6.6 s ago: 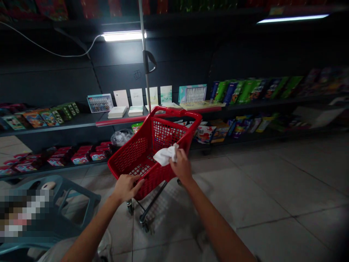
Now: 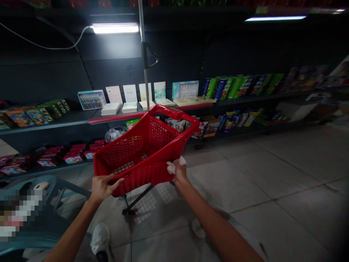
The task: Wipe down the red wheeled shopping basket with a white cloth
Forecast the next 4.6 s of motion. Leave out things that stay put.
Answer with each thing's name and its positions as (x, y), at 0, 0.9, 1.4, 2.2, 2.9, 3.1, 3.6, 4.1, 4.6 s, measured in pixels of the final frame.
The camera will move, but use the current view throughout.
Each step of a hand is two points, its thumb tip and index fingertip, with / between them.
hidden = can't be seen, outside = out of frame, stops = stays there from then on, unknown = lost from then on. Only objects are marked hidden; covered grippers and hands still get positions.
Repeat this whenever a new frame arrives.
red wheeled shopping basket: (143, 152) (143, 153) (135, 153) (128, 152) (129, 152) (128, 151) (128, 150) (128, 150) (129, 153)
white cloth: (176, 165) (221, 125) (162, 152) (157, 136) (176, 120) (176, 129) (156, 172) (165, 131) (172, 128)
left hand: (120, 179)/(112, 185) (125, 169)/(129, 161) (152, 175)/(145, 154) (142, 179)/(133, 162) (141, 178)/(131, 161) (141, 177)/(131, 161) (136, 176)/(127, 160) (130, 176)/(122, 159) (116, 182)/(111, 162)
right hand: (174, 158)/(174, 158) (218, 130)/(220, 116) (168, 154)/(163, 154) (159, 134)/(156, 135) (178, 122)/(177, 115) (179, 133)/(175, 123) (154, 176)/(151, 171) (169, 134)/(163, 128) (174, 129)/(173, 123)

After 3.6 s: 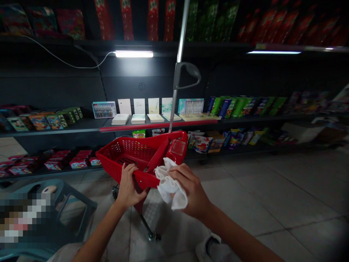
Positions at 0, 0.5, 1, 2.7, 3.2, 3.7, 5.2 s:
red wheeled shopping basket: (140, 160) (140, 161) (140, 164) (130, 171) (129, 168) (127, 163) (151, 158)
white cloth: (171, 185) (176, 145) (181, 143) (174, 149) (157, 162) (132, 174) (173, 164)
left hand: (145, 186)/(139, 170) (139, 187)/(134, 169) (126, 191)/(124, 170) (151, 196)/(158, 178) (118, 185)/(122, 179) (127, 185)/(125, 170) (133, 163)/(122, 162)
right hand: (168, 189)/(166, 183) (179, 149)/(174, 142) (183, 145)/(182, 138) (175, 149)/(170, 145) (159, 169)/(151, 166) (130, 183)/(124, 176) (164, 166)/(172, 160)

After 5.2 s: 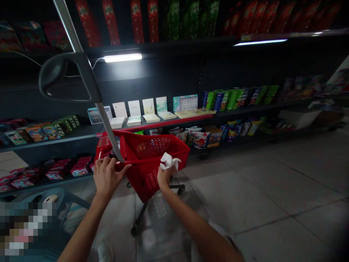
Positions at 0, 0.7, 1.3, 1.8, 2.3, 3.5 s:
white cloth: (170, 162) (136, 173) (134, 186) (135, 188) (146, 193) (162, 166)
right hand: (162, 165)/(168, 158) (140, 180)/(135, 174) (137, 189)/(135, 187) (135, 194)/(132, 192) (141, 199)/(140, 200) (161, 169)/(163, 162)

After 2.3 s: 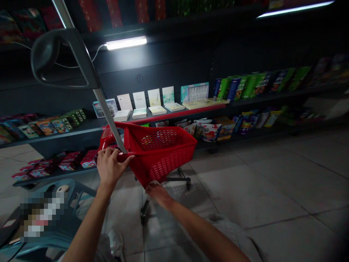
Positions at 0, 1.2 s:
white cloth: (152, 186) (169, 159)
right hand: (148, 191)/(146, 191) (168, 162)/(170, 155)

